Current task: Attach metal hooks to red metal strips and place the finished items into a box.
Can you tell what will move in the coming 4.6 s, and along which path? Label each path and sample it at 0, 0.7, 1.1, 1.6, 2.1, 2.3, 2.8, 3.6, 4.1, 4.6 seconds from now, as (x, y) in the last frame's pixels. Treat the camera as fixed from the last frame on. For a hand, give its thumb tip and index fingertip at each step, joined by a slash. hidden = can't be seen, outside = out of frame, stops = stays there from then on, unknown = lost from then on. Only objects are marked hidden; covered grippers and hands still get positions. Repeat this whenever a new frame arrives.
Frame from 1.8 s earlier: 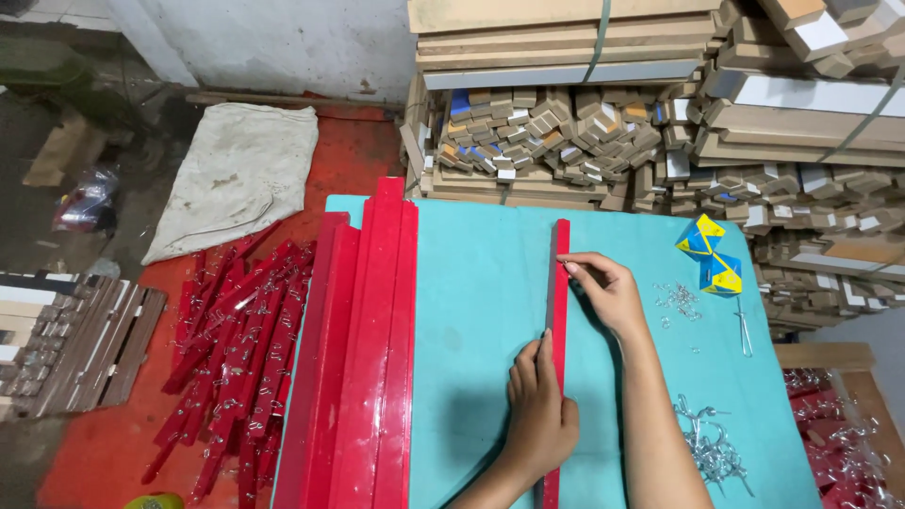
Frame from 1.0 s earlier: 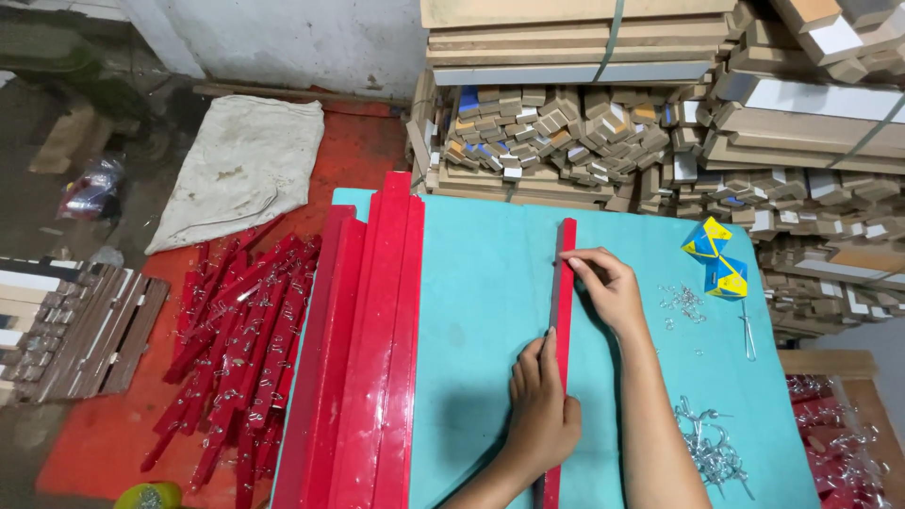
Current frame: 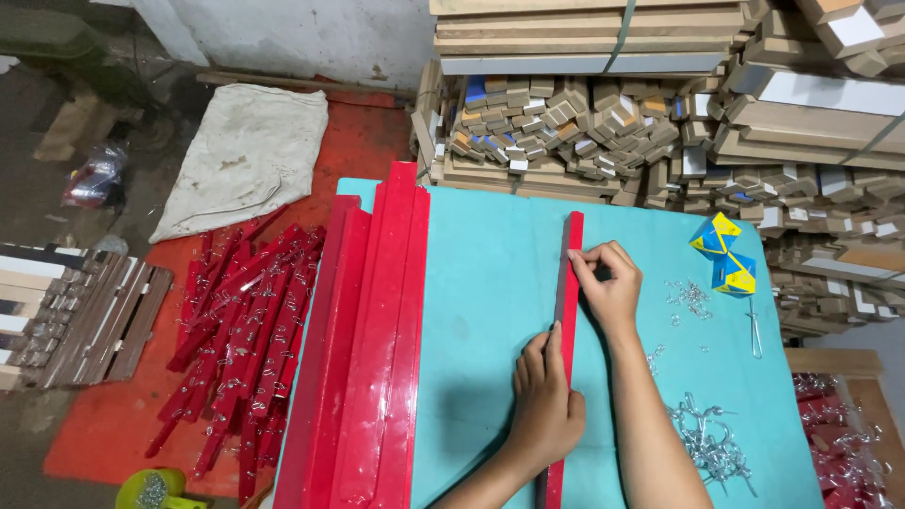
left hand: (570, 397)/(557, 327) (567, 395)/(556, 328) (569, 397)/(556, 328) (570, 398)/(556, 328) (568, 397)/(554, 327) (569, 397)/(555, 327) (569, 397)/(553, 329) (583, 478)/(553, 385) outside/(555, 416) outside/(560, 418)
right hand: (573, 252)/(583, 270) (572, 251)/(580, 269) (572, 255)/(576, 256) (579, 257)/(573, 252) (574, 255)/(580, 264) (577, 259)/(570, 254) (572, 265)/(578, 245) (680, 297)/(675, 294) (568, 444)/(569, 446) (572, 456)/(575, 463)

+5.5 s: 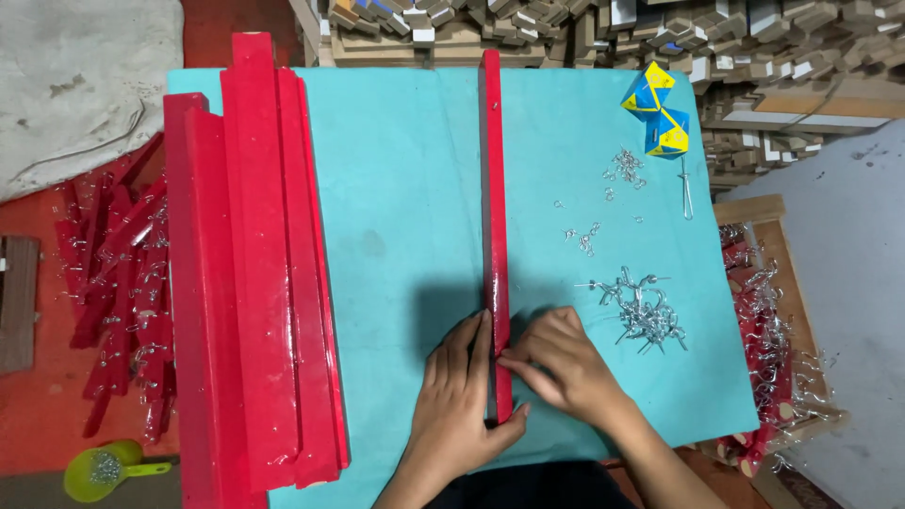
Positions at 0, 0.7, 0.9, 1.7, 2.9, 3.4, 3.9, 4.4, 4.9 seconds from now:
left hand: (529, 408)/(487, 319) (531, 410)/(489, 316) (524, 412)/(488, 317) (524, 407)/(489, 316) (530, 397)/(489, 316) (531, 396)/(489, 317) (531, 391)/(490, 317) stops
right hand: (506, 362)/(510, 359) (510, 360)/(511, 357) (503, 356)/(515, 364) (501, 351)/(527, 368) (504, 354)/(516, 348) (524, 351)/(507, 347) (507, 352)/(497, 320) (500, 345)/(512, 345) (503, 337)/(521, 346)

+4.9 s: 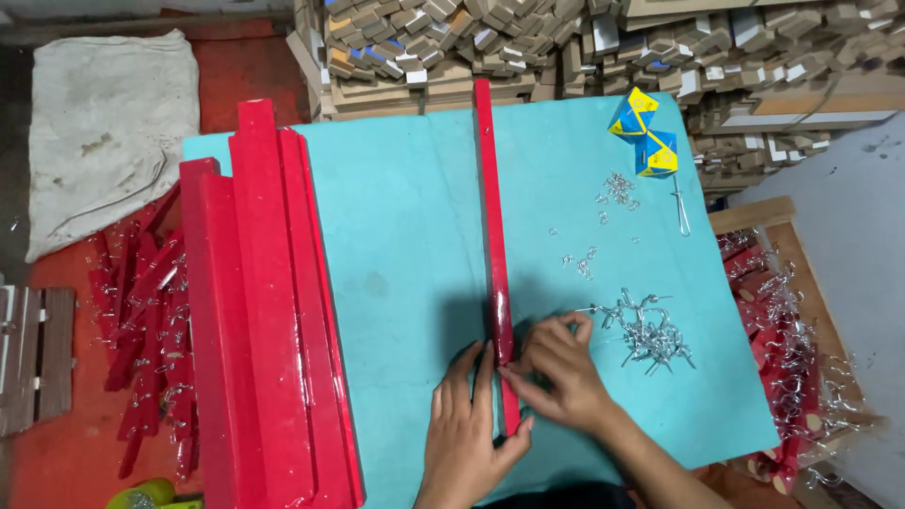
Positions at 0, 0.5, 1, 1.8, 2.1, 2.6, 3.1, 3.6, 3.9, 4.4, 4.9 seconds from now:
long red strip: (496, 254) (497, 254) (496, 253) (493, 255) (479, 258) (473, 260) (471, 258) (469, 258) (469, 256) (476, 269) (482, 276)
small silver screw eye: (503, 369) (520, 368) (519, 365) (545, 375) (491, 395) stops
silver screw hook: hidden hidden hidden hidden (608, 309) (510, 393) (507, 390) (507, 392) (503, 398) (497, 417) (510, 428)
left hand: (532, 418)/(491, 346) (531, 414)/(492, 348) (528, 412)/(492, 352) (514, 407)/(489, 349) (485, 406)/(447, 349) (506, 419)/(507, 400) (484, 409)/(498, 400) (506, 438)/(478, 376) (505, 436)/(480, 374) (517, 448)/(481, 373) (527, 479)/(475, 363)
right hand: (504, 369)/(522, 376) (517, 369)/(503, 366) (505, 371)/(498, 359) (508, 377)/(501, 344) (605, 323)/(613, 309) (521, 401)/(515, 390) (504, 409)/(502, 373) (507, 397)/(512, 392) (504, 405)/(505, 398) (504, 426)/(496, 415) (635, 303)/(645, 305)

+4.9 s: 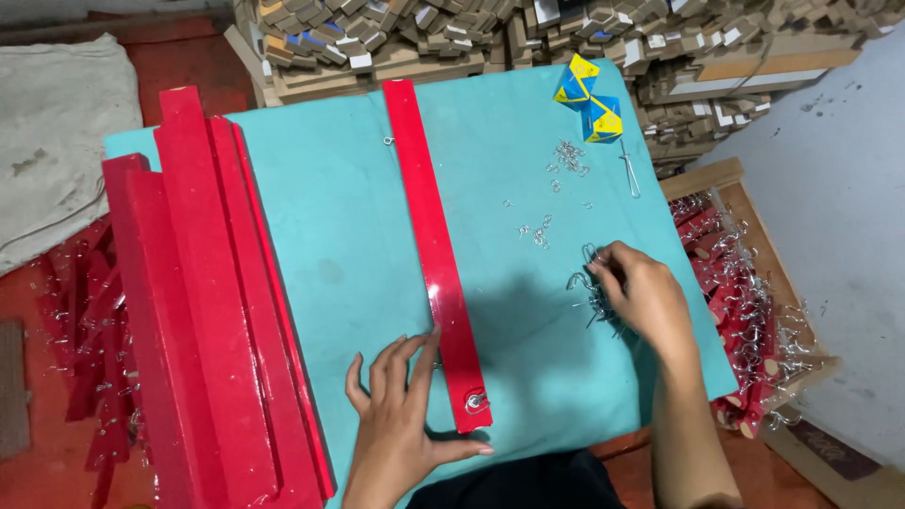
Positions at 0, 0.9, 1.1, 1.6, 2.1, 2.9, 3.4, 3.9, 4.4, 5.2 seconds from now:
silver screw hook: (593, 260) (483, 317) (482, 312) (484, 312) (455, 328) stops
silver screw hook: hidden hidden hidden hidden hidden (558, 285) (484, 264) (461, 222) (461, 226) (440, 240)
left hand: (498, 452)/(436, 342) (503, 439)/(447, 325) (503, 439)/(449, 326) (504, 441)/(448, 322) (504, 438)/(433, 325) (509, 456)/(437, 317) (478, 296)/(479, 289) (423, 266)/(422, 236) (423, 281)/(433, 245) (425, 284)/(419, 237)
right hand: (592, 268)/(602, 269) (475, 318)/(478, 323) (474, 312)/(475, 319) (477, 312)/(476, 318) (462, 332)/(464, 334) (560, 284)/(554, 279) (486, 267)/(506, 252) (451, 223)/(449, 221) (450, 229)/(451, 228) (436, 237)/(440, 242)

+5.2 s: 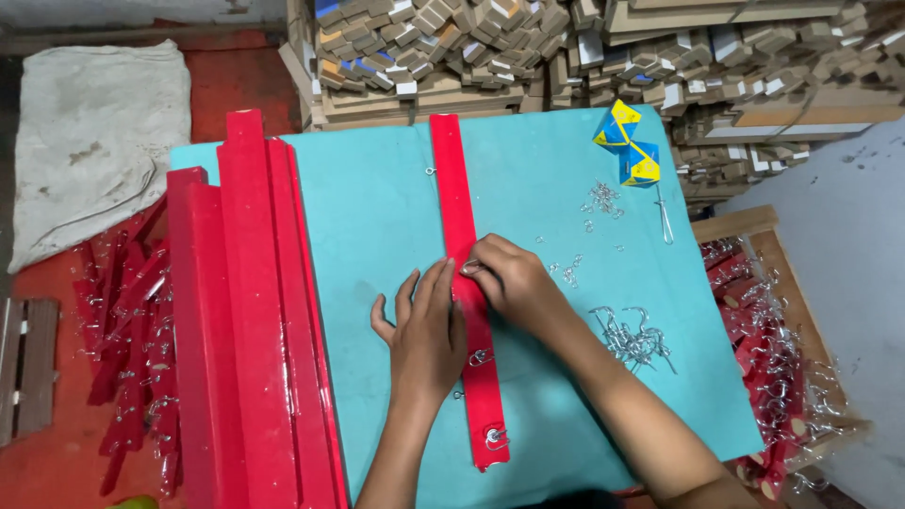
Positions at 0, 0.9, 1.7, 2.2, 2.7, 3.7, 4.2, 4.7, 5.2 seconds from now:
silver screw hook: hidden hidden (582, 265) (453, 167) (452, 167) (475, 186) (475, 187) (462, 182) (451, 184)
right hand: (467, 266)/(471, 271) (475, 300)/(476, 253) (581, 267)/(591, 254) (466, 169)/(449, 170) (461, 177)/(450, 171) (479, 181)/(478, 178) (480, 185)/(476, 181) (469, 181)/(469, 186) (475, 194)/(464, 201)

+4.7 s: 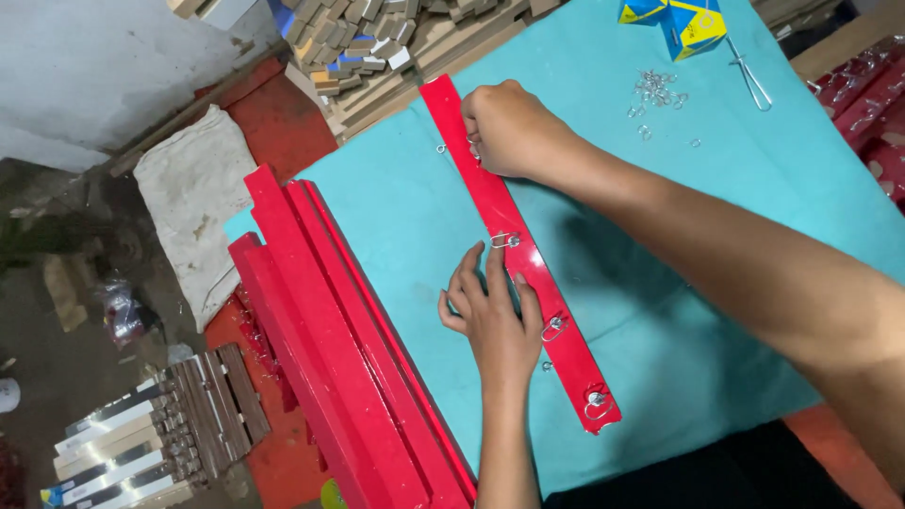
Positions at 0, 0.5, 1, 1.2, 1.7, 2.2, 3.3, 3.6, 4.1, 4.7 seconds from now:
silver screw hook: hidden hidden hidden (717, 250) (685, 178) (502, 65) (461, 66) (462, 63) (455, 70) (451, 82)
left hand: (518, 282)/(505, 246) (523, 289)/(502, 243) (519, 287)/(505, 248) (521, 281)/(507, 248) (516, 281)/(510, 252) (518, 277)/(505, 248) (515, 276)/(496, 240) (514, 276)/(495, 240) (516, 276)/(497, 241) (534, 271)/(472, 242)
right hand: (484, 142)/(484, 147) (493, 154)/(483, 167) (711, 273)/(708, 244) (713, 264)/(705, 246) (716, 162)/(693, 174) (486, 74)/(469, 63) (446, 67)/(455, 71) (450, 64)/(457, 67) (452, 66)/(453, 70) (461, 76)/(454, 79)

